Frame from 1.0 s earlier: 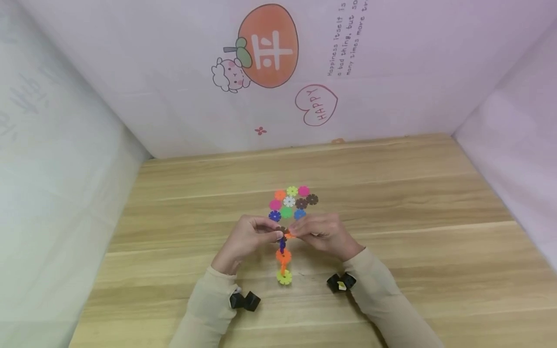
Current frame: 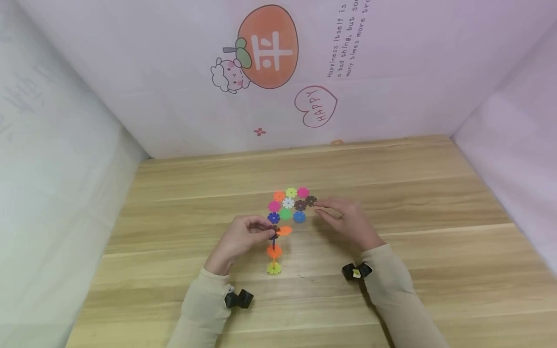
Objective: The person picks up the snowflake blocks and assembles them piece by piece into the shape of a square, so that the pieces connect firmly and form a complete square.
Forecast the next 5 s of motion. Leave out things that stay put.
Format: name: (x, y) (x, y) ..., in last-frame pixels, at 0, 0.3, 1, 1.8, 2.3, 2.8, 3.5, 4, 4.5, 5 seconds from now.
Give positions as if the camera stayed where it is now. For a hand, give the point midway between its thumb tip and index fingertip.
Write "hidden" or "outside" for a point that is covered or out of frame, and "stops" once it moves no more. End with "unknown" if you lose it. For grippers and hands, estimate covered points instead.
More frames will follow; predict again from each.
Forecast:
light blue snowflake block: (299, 217) (299, 217) (299, 217) (299, 217) (304, 222) (298, 225) (295, 225) (294, 228) stops
right hand: (320, 211) (316, 212) (305, 218) (302, 218) (307, 226) (305, 227) (302, 226) (299, 231) stops

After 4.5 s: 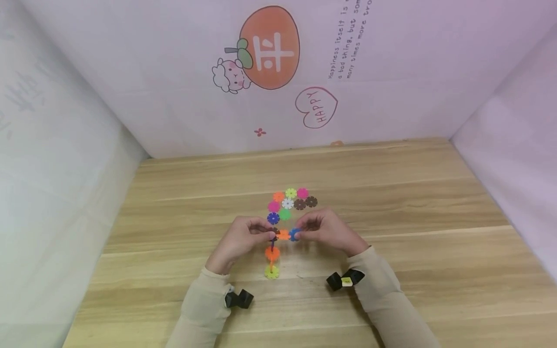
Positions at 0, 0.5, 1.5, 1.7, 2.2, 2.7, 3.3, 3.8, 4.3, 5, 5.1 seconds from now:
multicolored snowflake block chain: (272, 254) (276, 255) (272, 268) (272, 270) (277, 274) (286, 266) (288, 262) stops
orange snowflake block: (283, 235) (286, 234) (275, 246) (274, 249) (273, 252) (271, 249) (269, 251) (266, 252) stops
light blue snowflake block: (295, 234) (294, 232) (284, 241) (283, 243) (283, 243) (278, 240) (273, 241) (269, 242) stops
left hand: (280, 235) (281, 236) (285, 240) (286, 242) (286, 242) (280, 241) (278, 243) (273, 244) stops
right hand: (300, 235) (299, 234) (288, 242) (287, 240) (290, 238) (305, 222) (306, 211) (291, 216) stops

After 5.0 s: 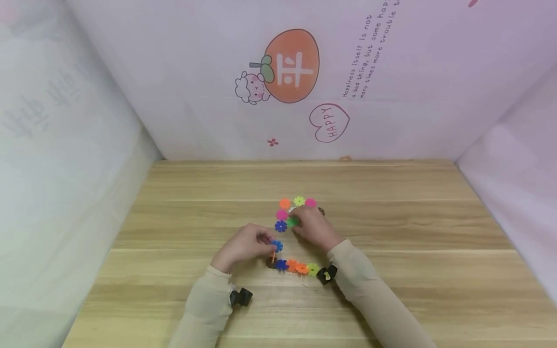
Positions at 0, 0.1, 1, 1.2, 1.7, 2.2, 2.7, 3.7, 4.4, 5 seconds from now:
green snowflake block: (292, 222) (293, 222) (295, 231) (293, 230) (288, 232) (284, 236) (281, 237) (281, 244) stops
left hand: (281, 249) (281, 248) (284, 247) (285, 247) (286, 246) (285, 247) (283, 245) (286, 250) (292, 244) (288, 245)
right hand: (296, 223) (297, 224) (299, 233) (298, 231) (295, 233) (290, 235) (287, 236) (287, 242) (289, 240) (306, 227)

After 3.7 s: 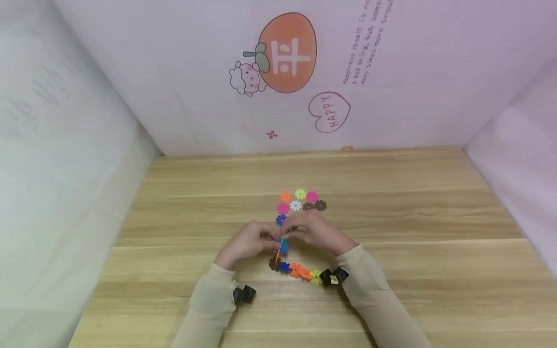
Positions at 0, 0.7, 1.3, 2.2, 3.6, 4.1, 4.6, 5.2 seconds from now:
right hand: (288, 238) (290, 236) (307, 222) (289, 228) (296, 229) (298, 223) (293, 224) (288, 227)

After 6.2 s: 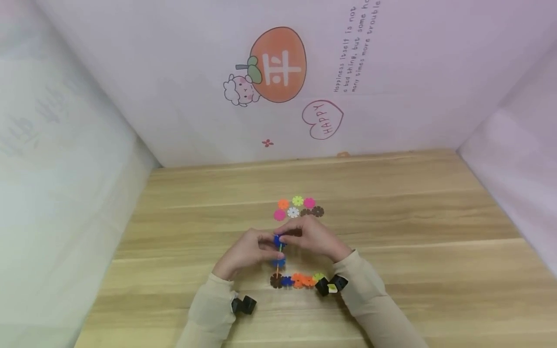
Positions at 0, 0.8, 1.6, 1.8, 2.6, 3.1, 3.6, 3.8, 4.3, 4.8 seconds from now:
brown snowflake block: (318, 212) (318, 212) (318, 212) (315, 210) (319, 215) (303, 225) (292, 232) (289, 237) (285, 241) (281, 240)
left hand: (290, 252) (281, 240) stops
right hand: (283, 238) (286, 233) (323, 211) (323, 210) (321, 218) (311, 228) (302, 236) (298, 240) (292, 244) (289, 244)

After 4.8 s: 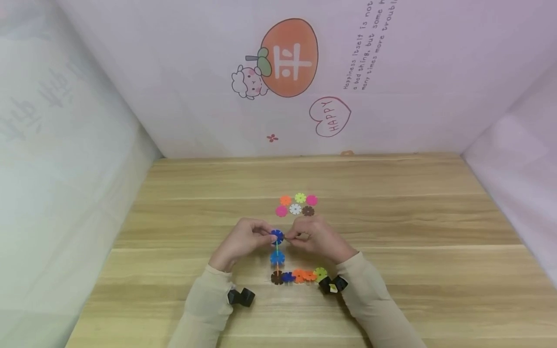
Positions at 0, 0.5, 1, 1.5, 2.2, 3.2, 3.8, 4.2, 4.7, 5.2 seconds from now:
brown snowflake block: (308, 211) (308, 211) (308, 211) (308, 211) (308, 210) (306, 225) (300, 231) (297, 232) (293, 234) (292, 234)
right hand: (293, 241) (295, 238) (310, 224) (316, 213) (313, 212) (313, 226) (305, 233) (303, 234) (298, 235) (297, 237)

